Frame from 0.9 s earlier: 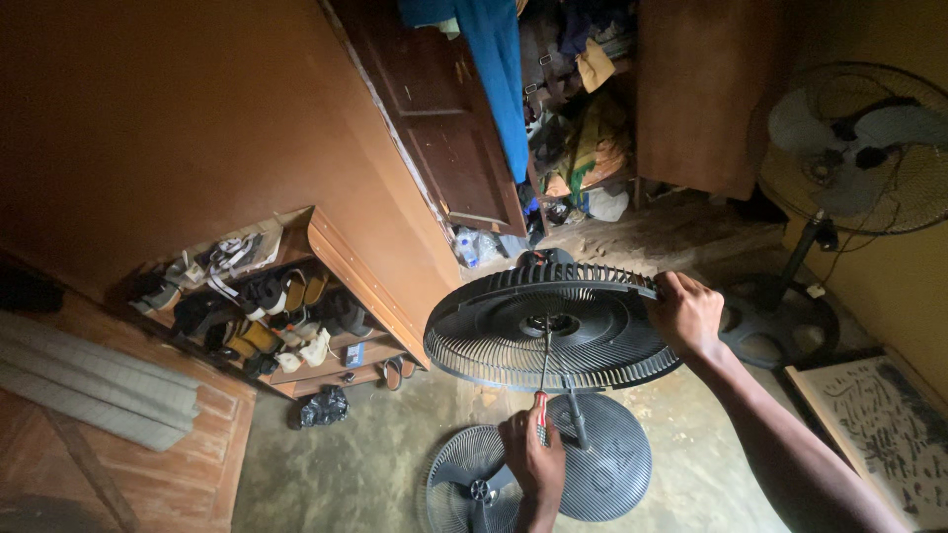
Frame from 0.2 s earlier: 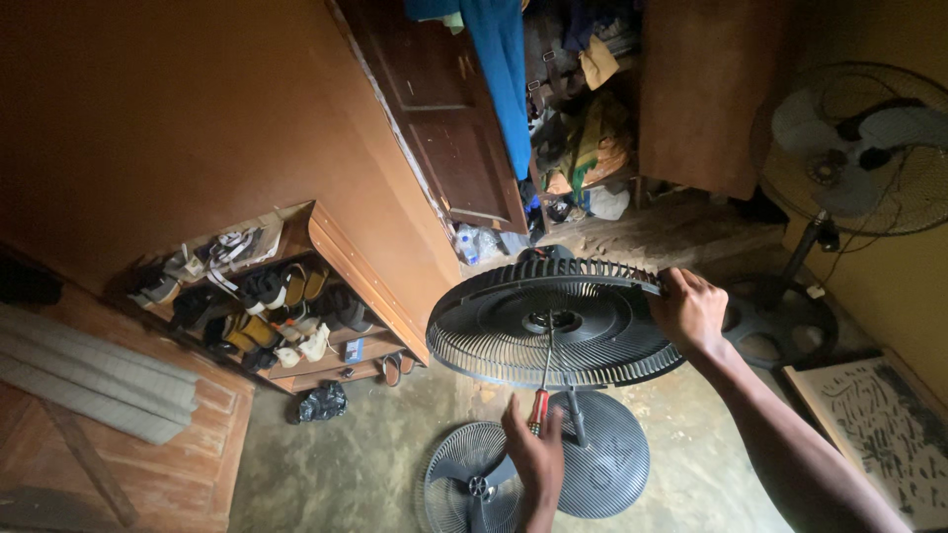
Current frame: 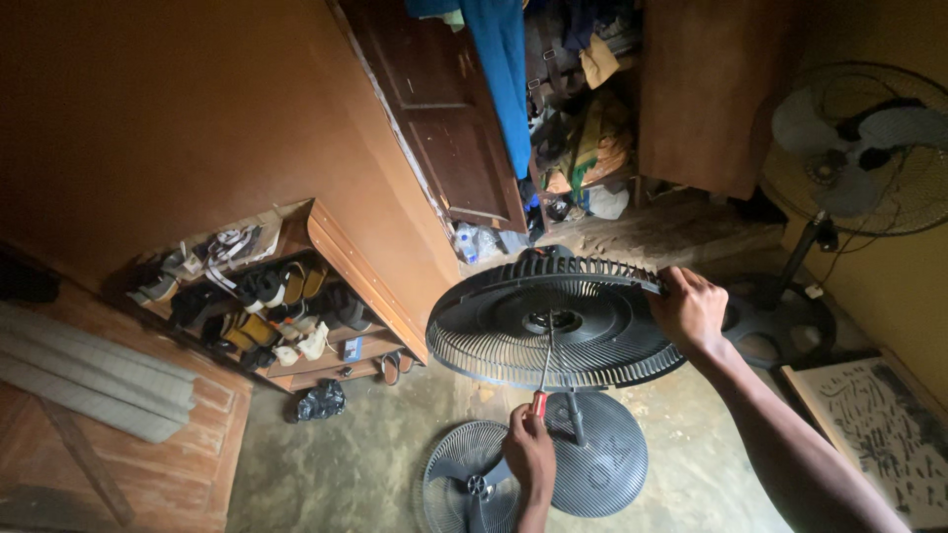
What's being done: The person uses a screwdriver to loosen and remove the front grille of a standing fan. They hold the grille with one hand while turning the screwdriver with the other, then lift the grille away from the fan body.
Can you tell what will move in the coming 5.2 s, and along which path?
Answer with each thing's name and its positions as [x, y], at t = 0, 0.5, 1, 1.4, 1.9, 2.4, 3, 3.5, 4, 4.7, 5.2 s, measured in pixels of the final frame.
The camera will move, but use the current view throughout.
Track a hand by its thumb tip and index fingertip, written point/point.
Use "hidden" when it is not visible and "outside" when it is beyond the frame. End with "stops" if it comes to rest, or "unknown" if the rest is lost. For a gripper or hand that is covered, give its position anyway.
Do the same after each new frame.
red-handled screwdriver: [541, 392] [546, 392] [551, 392] [550, 391] [551, 392] [549, 387] [557, 390] [555, 395] [546, 387] [550, 398] [560, 414]
left hand: [536, 413]/[529, 409] [537, 405]/[539, 403] [540, 419]/[547, 410] [545, 408]/[528, 397] [540, 401]/[522, 394] [549, 410]/[524, 385] [564, 406]/[553, 389] [549, 411]/[551, 407] [550, 418]/[541, 391] [559, 431]/[545, 400] [559, 449]/[549, 416]
right hand: [648, 291]/[663, 280] [651, 289]/[663, 282] [650, 281]/[658, 275] [628, 265]/[646, 261] [634, 262]/[655, 257] [644, 276]/[665, 272] [642, 275]/[665, 272] [640, 279]/[667, 269] [645, 281]/[672, 283] [640, 286]/[673, 281] [658, 288]/[667, 280]

